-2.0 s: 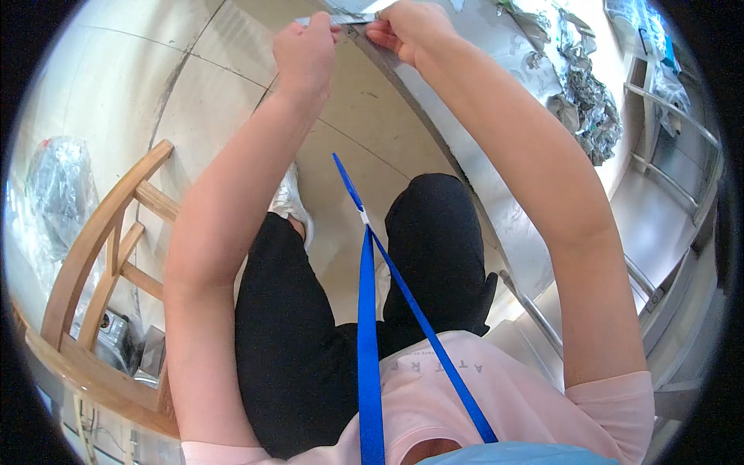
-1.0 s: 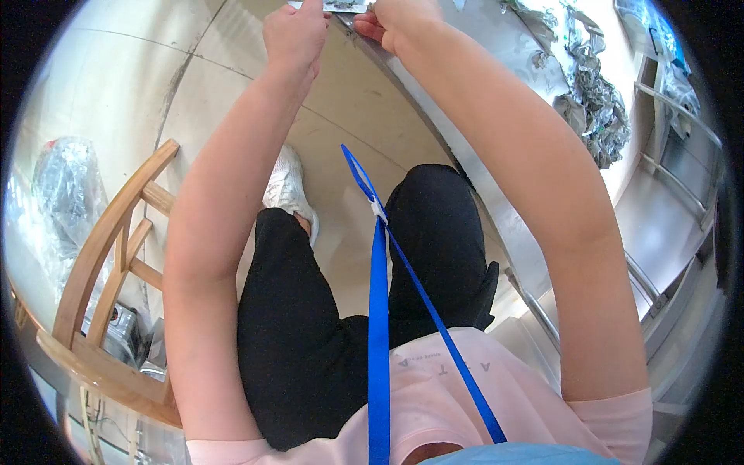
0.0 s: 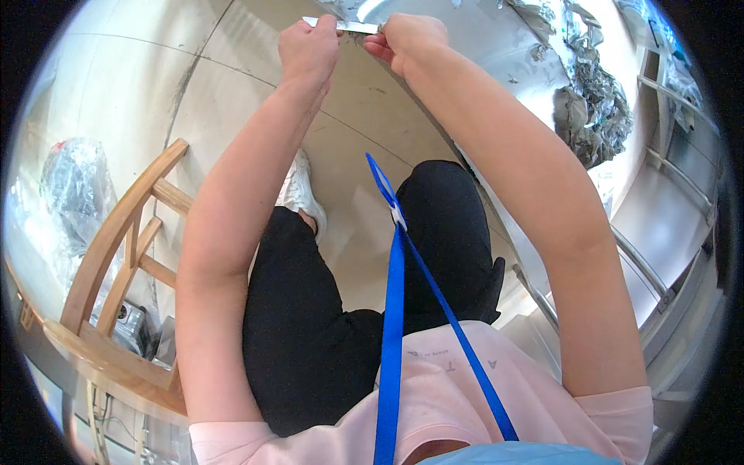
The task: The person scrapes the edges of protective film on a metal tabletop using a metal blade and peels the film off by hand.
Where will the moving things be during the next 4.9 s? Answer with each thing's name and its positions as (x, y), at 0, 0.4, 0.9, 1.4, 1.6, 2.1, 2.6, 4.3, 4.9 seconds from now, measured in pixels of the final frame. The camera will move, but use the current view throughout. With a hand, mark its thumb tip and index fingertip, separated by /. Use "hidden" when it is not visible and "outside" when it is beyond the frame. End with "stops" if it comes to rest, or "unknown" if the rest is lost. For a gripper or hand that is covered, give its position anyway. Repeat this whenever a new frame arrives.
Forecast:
flat metal blade: (345, 26) (345, 26) (348, 28) (345, 21) (342, 16) (332, 6) (329, 2) hidden hidden
left hand: (331, 17)/(334, 29) (332, 15)/(334, 30) (341, 23)/(349, 39) (338, 17)/(344, 31) (337, 11)/(340, 23) (322, 3)/(323, 15) outside/(330, 9) outside unknown
right hand: (386, 26)/(381, 26) (386, 27)/(380, 28) (385, 28)/(379, 29) (379, 27)/(373, 27) (377, 19)/(369, 22) (370, 9)/(360, 13) (359, 0)/(355, 4) outside unknown

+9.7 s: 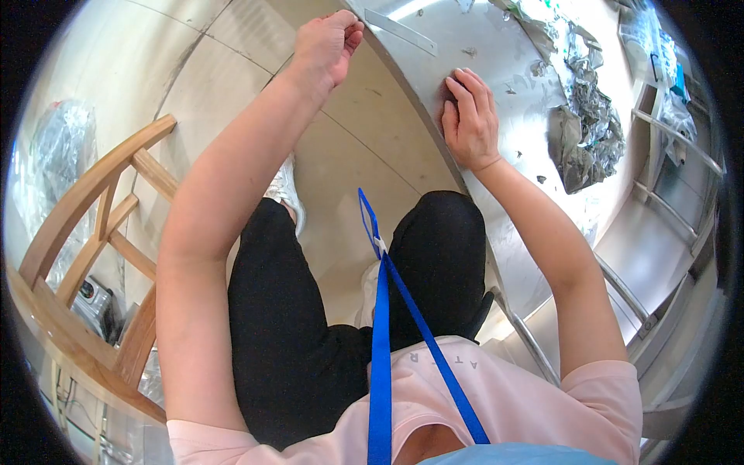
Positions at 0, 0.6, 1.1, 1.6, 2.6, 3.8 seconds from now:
flat metal blade: (401, 31) (401, 31) (401, 31) (401, 31) (448, 20) (459, 12)
left hand: (353, 16)/(351, 16) outside outside outside (418, 13)/(421, 11) (442, 4)/outside
right hand: (451, 103)/(452, 82) (448, 79)/(460, 51) (458, 30)/(459, 15) (467, 12)/outside (473, 50)/(465, 36) (480, 22)/(478, 13)

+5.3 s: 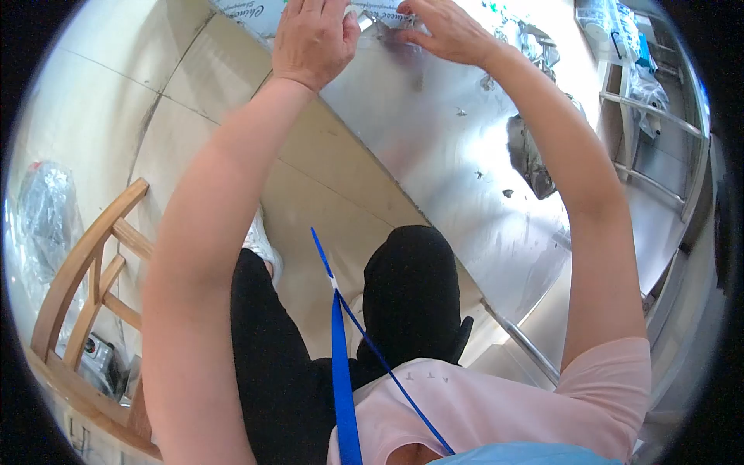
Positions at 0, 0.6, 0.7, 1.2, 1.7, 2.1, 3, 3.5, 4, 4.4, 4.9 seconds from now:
leaf-printed protective film: (389, 16) (413, 5) (413, 5) (387, 1) outside outside outside (485, 14) (449, 5) (444, 0) outside
right hand: (404, 25)/(406, 15) outside outside outside (375, 2)/outside outside outside (515, 11)/(521, 13) (447, 6)/(452, 6) (440, 1)/(457, 2) outside/(454, 1)

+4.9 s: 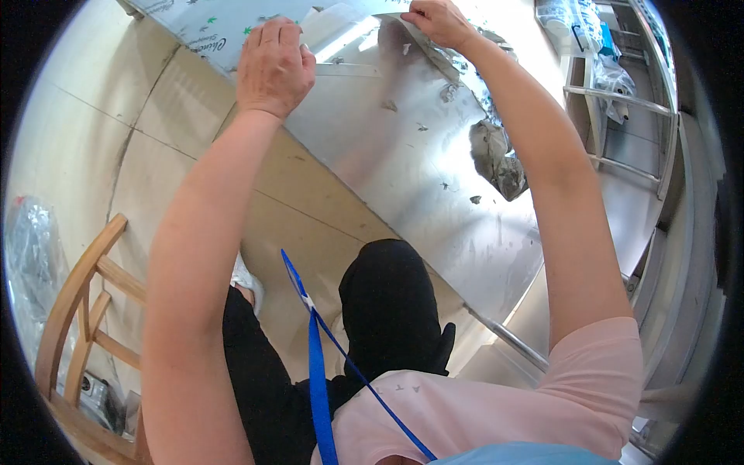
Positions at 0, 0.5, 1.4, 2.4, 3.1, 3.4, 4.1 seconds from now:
leaf-printed protective film: (402, 14) (403, 19) (443, 37) (273, 2) (390, 16) (378, 15) hidden
right hand: (404, 16)/(411, 17) (398, 31)/(414, 25) (452, 45)/(458, 39) unknown

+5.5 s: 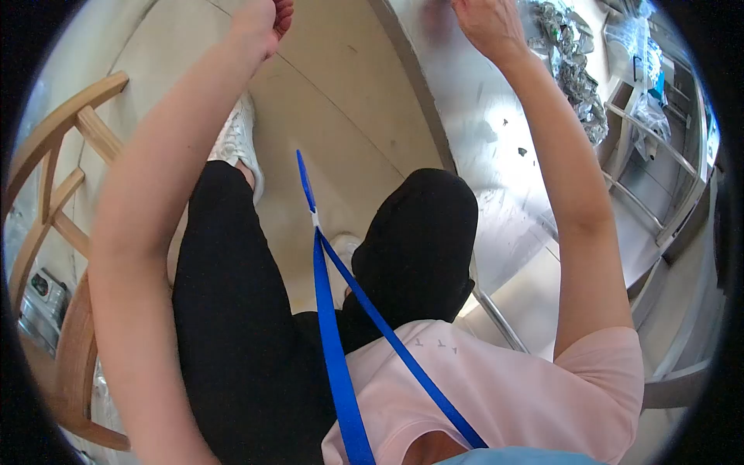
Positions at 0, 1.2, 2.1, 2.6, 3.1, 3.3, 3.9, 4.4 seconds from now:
flat metal blade: hidden (395, 36) (392, 27) (390, 21) (381, 12) (375, 0) (380, 10) outside
left hand: outside (365, 20)/(372, 24) (376, 9)/(376, 9) (372, 5)/(375, 6) outside outside outside outside
right hand: outside (407, 41)/(420, 52) (401, 40)/(407, 57) (401, 28)/(406, 51) (398, 21)/(405, 44) (391, 4)/(402, 28) (379, 10)/(399, 24) (389, 1)/(395, 23)

